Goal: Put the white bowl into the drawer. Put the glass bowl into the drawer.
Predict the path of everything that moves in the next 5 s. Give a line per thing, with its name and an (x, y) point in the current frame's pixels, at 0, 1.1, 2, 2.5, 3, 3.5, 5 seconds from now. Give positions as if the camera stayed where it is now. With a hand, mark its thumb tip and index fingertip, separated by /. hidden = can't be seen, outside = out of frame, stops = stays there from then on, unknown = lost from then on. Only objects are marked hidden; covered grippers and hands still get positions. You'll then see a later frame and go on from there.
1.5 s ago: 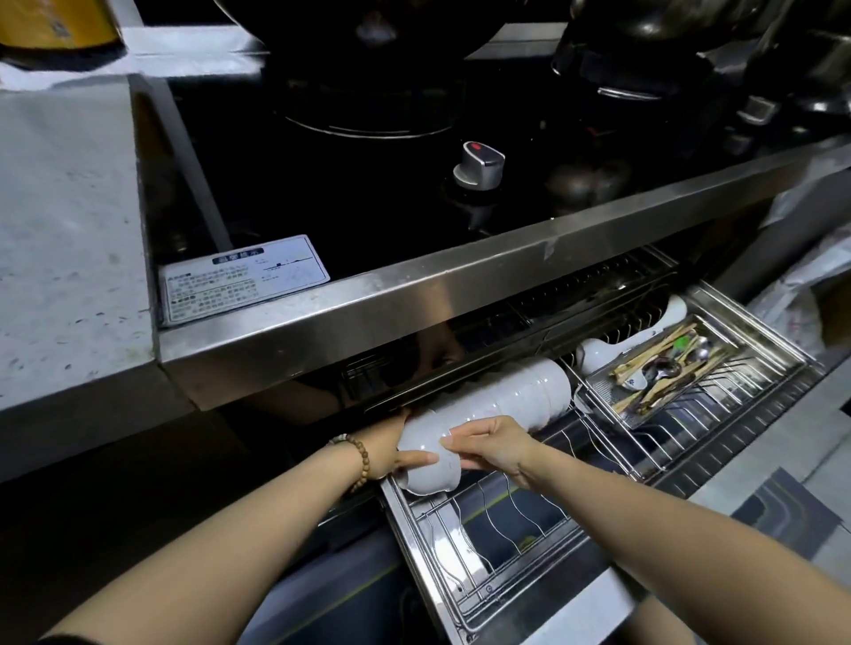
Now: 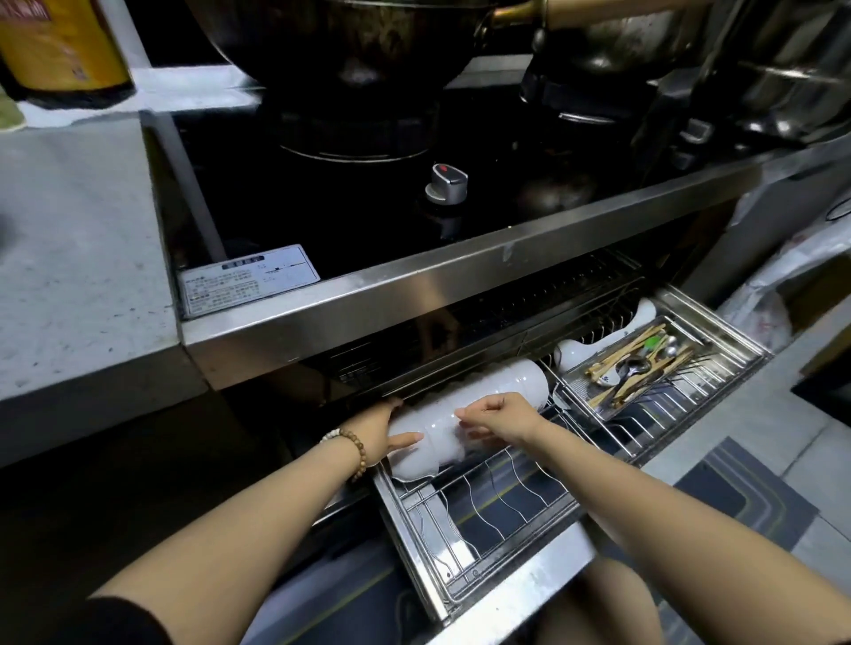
patterned clear glass bowl: hidden hidden hidden hidden hidden (461, 440) (445, 533)
right hand: (455, 415)/(463, 422) outside outside outside unknown

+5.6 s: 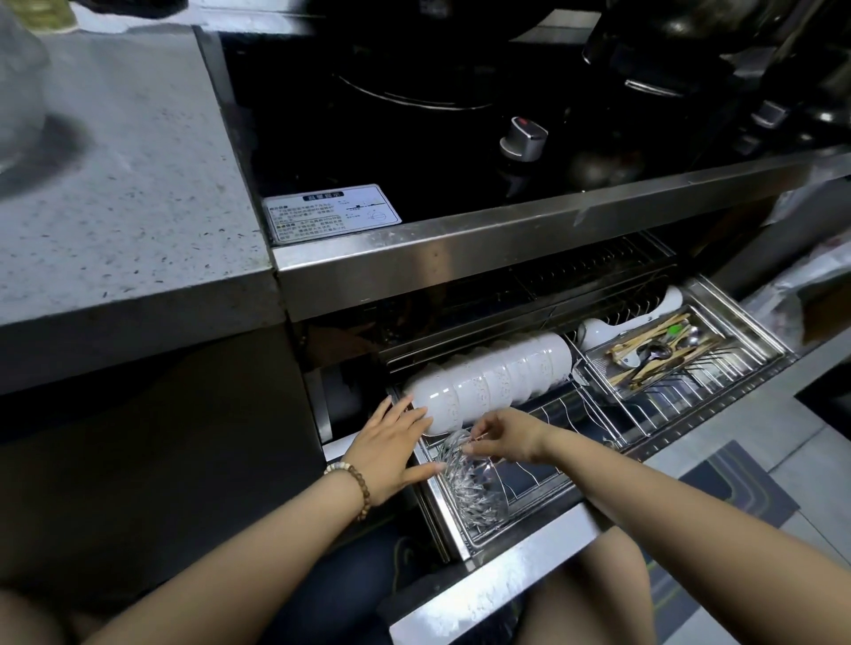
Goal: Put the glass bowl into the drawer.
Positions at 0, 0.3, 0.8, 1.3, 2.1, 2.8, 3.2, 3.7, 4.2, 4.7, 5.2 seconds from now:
patterned clear glass bowl: outside outside outside outside outside hidden (442, 157) (582, 372) (545, 409) (522, 440) (499, 467)
left hand: (445, 462)/(434, 411) (457, 428)/(447, 389) (519, 236)/(524, 142) unknown
right hand: (459, 449)/(469, 447) (505, 393)/(500, 377) (640, 158)/(586, 73) outside outside unknown

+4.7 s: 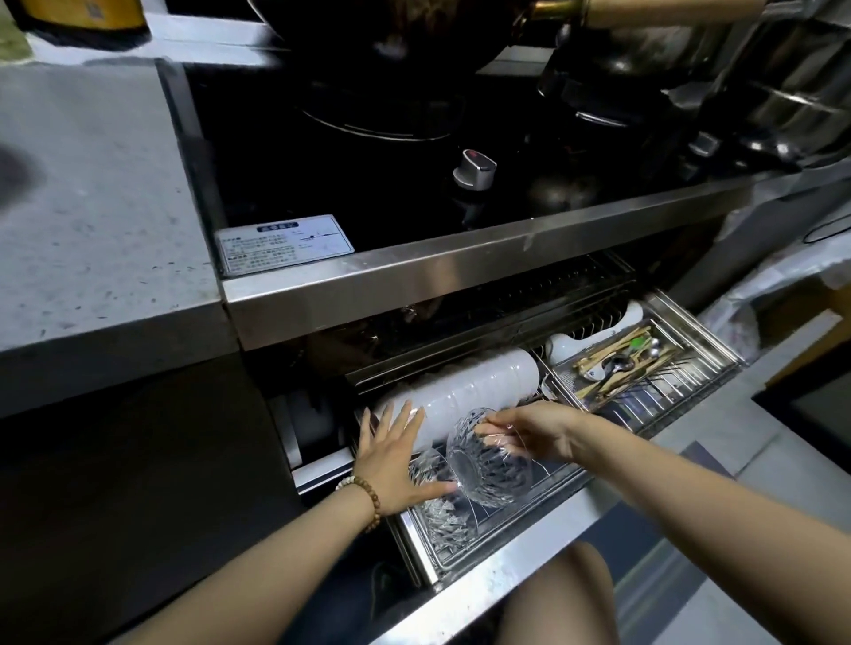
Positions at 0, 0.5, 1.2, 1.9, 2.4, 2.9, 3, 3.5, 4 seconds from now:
patterned clear glass bowl: (489, 457) (468, 484) (475, 487) stops
left hand: (459, 486)/(422, 401) (462, 492)/(417, 401) (463, 489)/(419, 402) (503, 344)/(501, 275) outside outside outside outside outside
right hand: (484, 420)/(481, 430) (460, 446)/(453, 456) (460, 450)/(469, 456) (575, 324)/(555, 238) outside outside outside outside outside

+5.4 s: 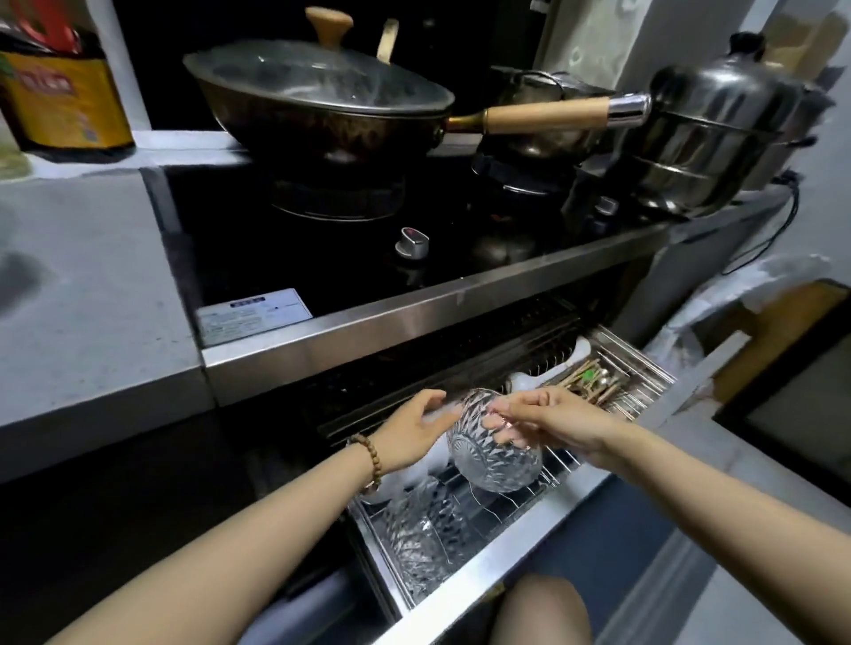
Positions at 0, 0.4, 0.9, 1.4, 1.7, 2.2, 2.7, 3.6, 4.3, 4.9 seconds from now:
patterned clear glass bowl: (493, 442) (483, 458) (475, 488) (464, 502) (463, 504) (471, 502) stops
patterned clear glass bowl: outside outside outside outside outside outside outside outside outside (41, 139)
left hand: (461, 407)/(446, 393) (445, 486)/(410, 434) (444, 490)/(409, 438) (444, 490)/(409, 439) (444, 491)/(409, 441) (441, 470)/(414, 435) (488, 330)/(488, 272) outside outside outside
right hand: (496, 409)/(483, 412) (482, 427)/(482, 436) (459, 454)/(455, 462) (448, 468)/(445, 475) (450, 482)/(450, 487) (468, 448)/(471, 439) (524, 312)/(528, 261) outside outside outside/(64, 131)

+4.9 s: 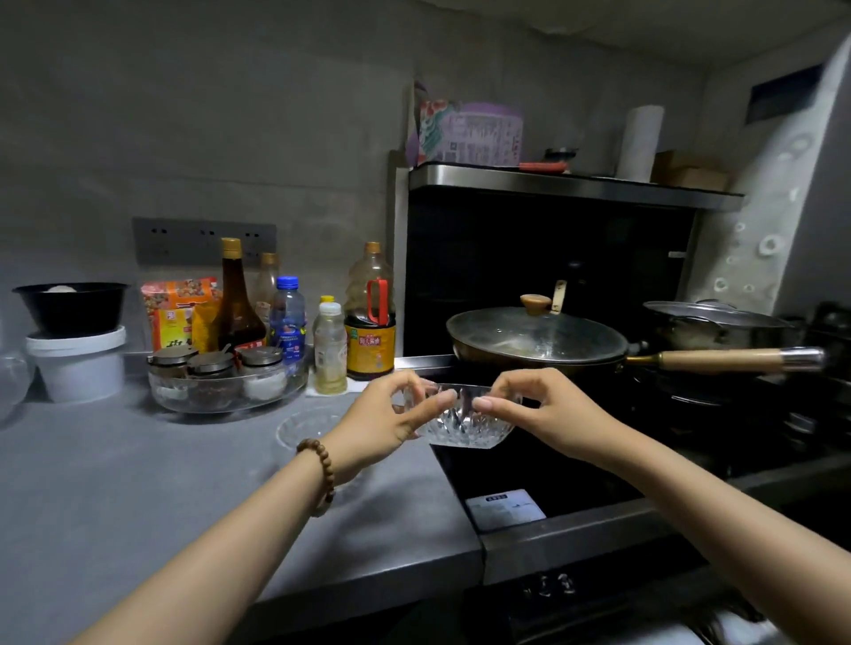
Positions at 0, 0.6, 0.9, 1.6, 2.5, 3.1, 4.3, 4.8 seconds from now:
patterned clear glass bowl: (460, 415) (745, 592) outside outside outside outside hidden hidden
left hand: (451, 397)/(426, 408) (729, 534)/(695, 557) (728, 600)/(710, 594) outside outside outside (423, 439)/(409, 388) (329, 461)/(323, 431)
right hand: (474, 403)/(479, 416) (764, 559)/(745, 565) (765, 611)/(746, 613) outside outside outside (481, 457)/(475, 405) (354, 452)/(351, 421)

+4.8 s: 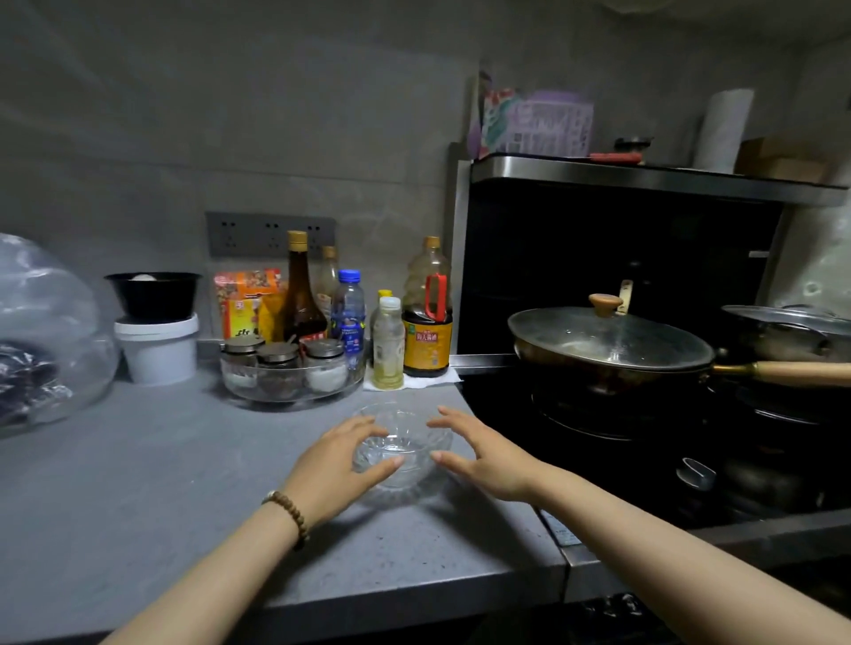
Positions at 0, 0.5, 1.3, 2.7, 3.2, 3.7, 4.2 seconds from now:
patterned clear glass bowl: (402, 446) (393, 443) (758, 500) outside outside outside outside
left hand: (404, 459)/(394, 427) (405, 451)/(393, 455) (686, 461)/(672, 483) outside outside outside outside
right hand: (428, 452)/(423, 419) (416, 452)/(421, 450) (710, 485)/(697, 489) outside outside outside outside

